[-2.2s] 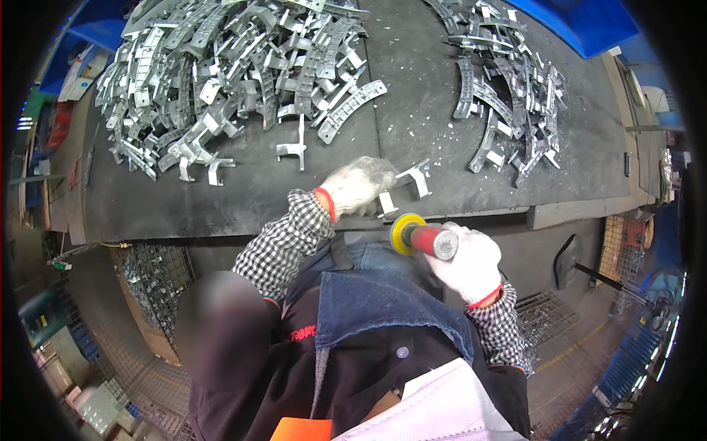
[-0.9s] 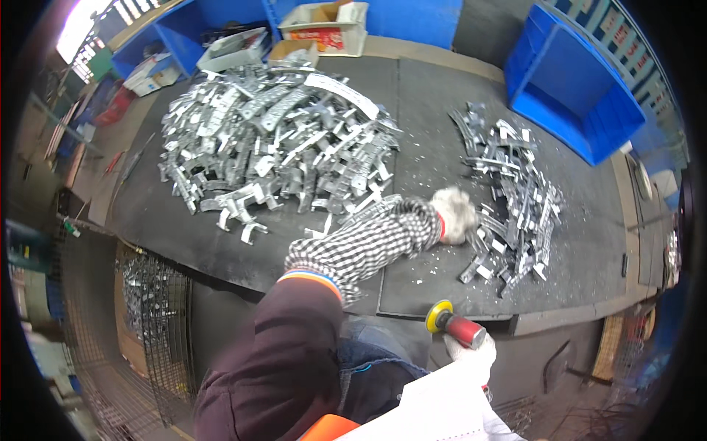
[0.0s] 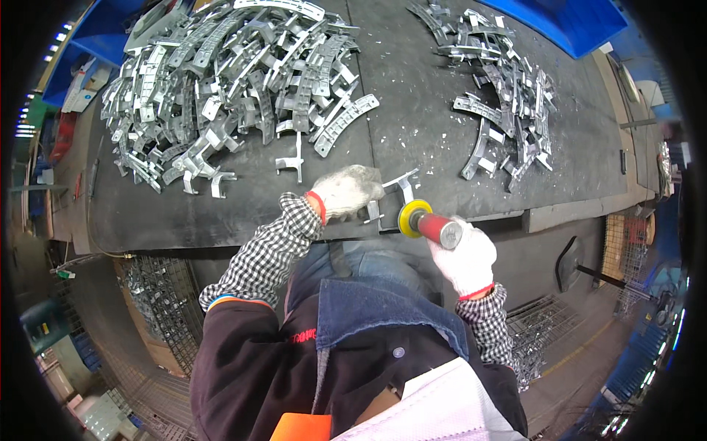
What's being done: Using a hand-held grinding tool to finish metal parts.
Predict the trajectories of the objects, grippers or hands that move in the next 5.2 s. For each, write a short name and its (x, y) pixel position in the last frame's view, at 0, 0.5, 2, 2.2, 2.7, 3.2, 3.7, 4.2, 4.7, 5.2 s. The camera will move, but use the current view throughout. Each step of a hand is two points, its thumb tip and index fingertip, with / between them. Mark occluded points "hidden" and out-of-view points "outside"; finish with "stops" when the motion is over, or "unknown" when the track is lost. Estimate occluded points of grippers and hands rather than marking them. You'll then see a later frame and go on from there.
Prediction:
red grinder with yellow disc: (432, 226) (428, 235) (443, 231) (451, 227) (461, 235) (451, 226) (424, 222) (431, 232) (415, 234) (426, 234)
curved metal bracket: (389, 187) (389, 186) (362, 68) hidden hidden hidden hidden hidden hidden hidden
curved metal bracket: (484, 111) (484, 111) (484, 111) (484, 111) (472, 117) (420, 156) (387, 186) (389, 184) (399, 184) (400, 184)
left hand: (381, 191)/(374, 197) (384, 189)/(376, 197) (328, 118)/(336, 91) (286, 6)/outside (468, 124)/(443, 125) (406, 167)/(402, 161) (380, 192)/(376, 199) (388, 187)/(382, 197) (395, 187)/(389, 199) (394, 183)/(391, 193)
right hand: (428, 238)/(445, 222) (431, 248)/(440, 232) (435, 249)/(449, 230) (445, 243)/(457, 227) (451, 249)/(462, 234) (442, 240)/(456, 227) (425, 236)/(442, 217) (429, 244)/(446, 227) (419, 248)/(429, 232) (426, 250)/(436, 232)

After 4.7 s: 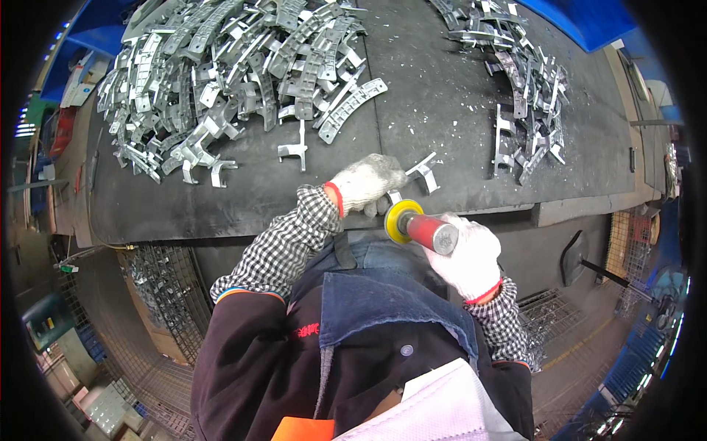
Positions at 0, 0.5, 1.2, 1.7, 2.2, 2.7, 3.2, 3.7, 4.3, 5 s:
red grinder with yellow disc: (423, 228) (435, 229) (445, 225) (466, 225) (475, 230) (464, 226) (432, 189) (438, 206) (420, 218) (422, 220)
curved metal bracket: (409, 175) (409, 176) (398, 107) hidden hidden hidden hidden hidden hidden hidden
curved metal bracket: (499, 139) (499, 139) (499, 139) (499, 139) (455, 141) (439, 144) (396, 162) (395, 164) (408, 163) (410, 164)
left hand: (404, 178)/(397, 190) (403, 174)/(399, 184) (383, 121)/(371, 101) (477, 91)/(478, 89) (438, 146)/(433, 138) (425, 157)/(416, 146) (386, 170)/(392, 161) (388, 168)/(394, 163) (403, 164)/(405, 165) (402, 167)/(405, 165)
right hand: (427, 243)/(438, 226) (435, 245)/(445, 227) (439, 240)/(450, 222) (456, 240)/(468, 224) (465, 243)/(478, 230) (454, 239)/(469, 227) (439, 203)/(450, 195) (438, 216)/(452, 206) (428, 230)/(438, 213) (425, 233)/(440, 214)

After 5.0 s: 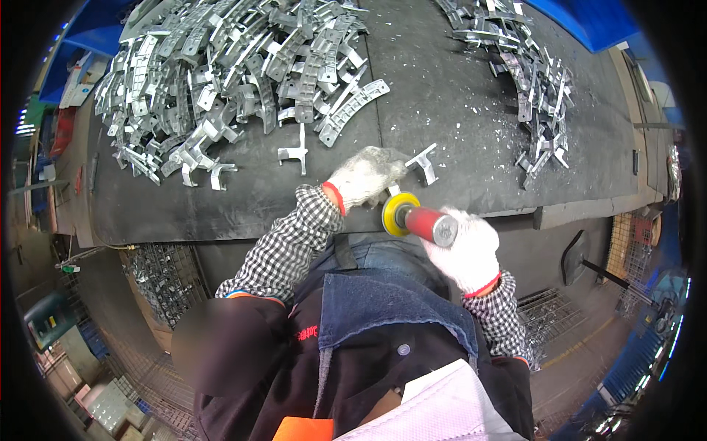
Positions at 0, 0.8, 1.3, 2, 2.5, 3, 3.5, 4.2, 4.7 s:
red grinder with yellow disc: (421, 222) (450, 190) (466, 209) (476, 198) (480, 224) (472, 237) (465, 224) (474, 234) (442, 212)
curved metal bracket: (409, 165) (405, 167) outside hidden hidden hidden hidden hidden hidden
curved metal bracket: hidden hidden hidden (431, 4) (421, 17) (407, 36) (382, 168) (417, 167) (404, 171)
left hand: (401, 168)/(404, 165) (395, 168)/(400, 166) outside (422, 14)/(417, 3) (408, 93)/(433, 60) (410, 37)/(390, 34) (373, 137)/(404, 123) (402, 179)/(395, 183) (393, 173)/(387, 187)
right hand: (424, 235)/(439, 216) (450, 209)/(462, 193) (461, 225)/(472, 211) (476, 210)/(481, 209) (472, 240)/(487, 230) (463, 258)/(478, 240) (461, 246)/(474, 224) (463, 250)/(477, 238) (442, 226)/(459, 212)

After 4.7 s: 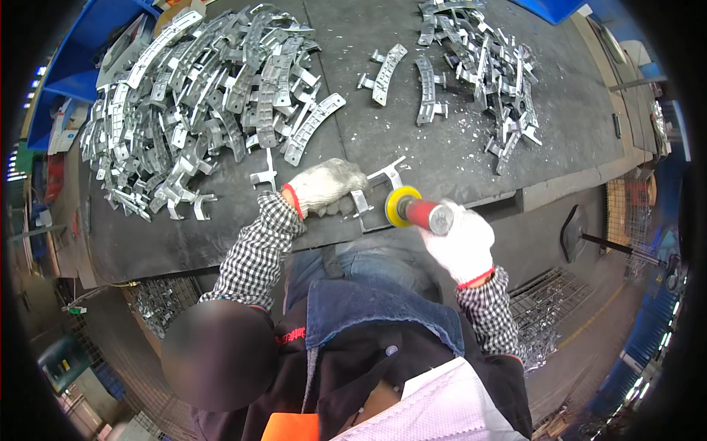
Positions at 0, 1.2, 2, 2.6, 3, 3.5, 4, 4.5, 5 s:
red grinder with yellow disc: (420, 212) (396, 214) (397, 219) (431, 206) (448, 208) (463, 219) (409, 203) (411, 218) (410, 207)
curved metal bracket: (376, 178) (383, 174) (378, 177) (381, 176) (324, 30) (361, 24) stops
curved metal bracket: (387, 74) (387, 74) (387, 74) (387, 74) (387, 74) (409, 60) (369, 184) stops
left hand: (365, 181)/(362, 195) (374, 177)/(369, 188) (373, 175)/(371, 186) (378, 178)/(372, 190) (329, 64)/(320, 50) (395, 83)/(382, 62) (368, 193)/(367, 191) stops
right hand: (421, 225)/(437, 209) (405, 229)/(417, 208) (410, 231)/(415, 211) (433, 217)/(444, 207) (443, 223)/(455, 212) (454, 233)/(469, 215) (415, 216)/(427, 205) (415, 234)/(432, 213) (414, 221)/(427, 200)

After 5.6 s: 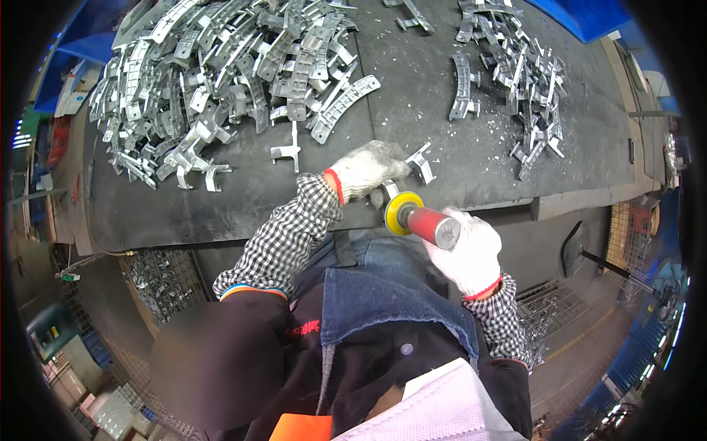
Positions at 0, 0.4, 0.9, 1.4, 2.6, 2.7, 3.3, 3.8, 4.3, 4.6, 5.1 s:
red grinder with yellow disc: (423, 222) (426, 230) (443, 222) (458, 217) (447, 204) (442, 200) (435, 227) (447, 223) (425, 227) (427, 218) (431, 223)
curved metal bracket: (405, 165) (405, 165) (405, 114) hidden (376, 46) stops
curved metal bracket: (462, 86) (462, 86) (462, 86) (462, 86) (415, 174) (412, 172) (408, 172) (410, 166) (418, 167) stops
left hand: (407, 166)/(400, 176) (406, 167)/(402, 173) (396, 125)/(396, 104) (414, 36)/(412, 29) (398, 178)/(402, 179) (398, 180)/(403, 180) (400, 178)/(396, 187) (403, 173)/(397, 185) (401, 185)/(406, 186) (410, 174)/(408, 179) (405, 166)/(399, 167)
right hand: (428, 237)/(441, 217) (432, 242)/(442, 226) (439, 237)/(449, 219) (463, 234)/(475, 220) (446, 223)/(461, 211) (443, 219)/(458, 207) (440, 240)/(455, 224) (445, 234)/(461, 219) (430, 239)/(443, 221) (433, 233)/(447, 215) (427, 238)/(439, 219)

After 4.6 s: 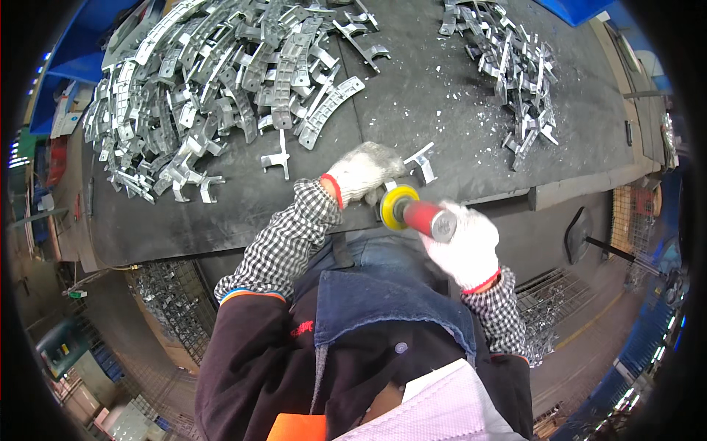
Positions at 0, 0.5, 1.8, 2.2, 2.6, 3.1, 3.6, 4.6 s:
red grinder with yellow disc: (419, 215) (423, 220) (453, 218) (459, 230) (452, 223) (440, 209) (428, 204) (399, 220)
curved metal bracket: hidden hidden (425, 60) (445, 81) (442, 85) stops
curved metal bracket: hidden hidden (465, 73) (465, 73) (470, 59) (394, 175) (394, 178) (400, 175)
left hand: (399, 172)/(398, 177) (392, 165)/(388, 166) (411, 96)/(406, 56) (423, 109)/(421, 82) (456, 79)/(469, 53) (387, 182)/(390, 177) stops
right hand: (426, 230)/(439, 211) (420, 236)/(431, 216) (442, 235)/(454, 218) (446, 246)/(459, 231) (440, 239)/(455, 221) (443, 223)/(456, 212) (433, 222)/(451, 201) (409, 236)/(420, 216)

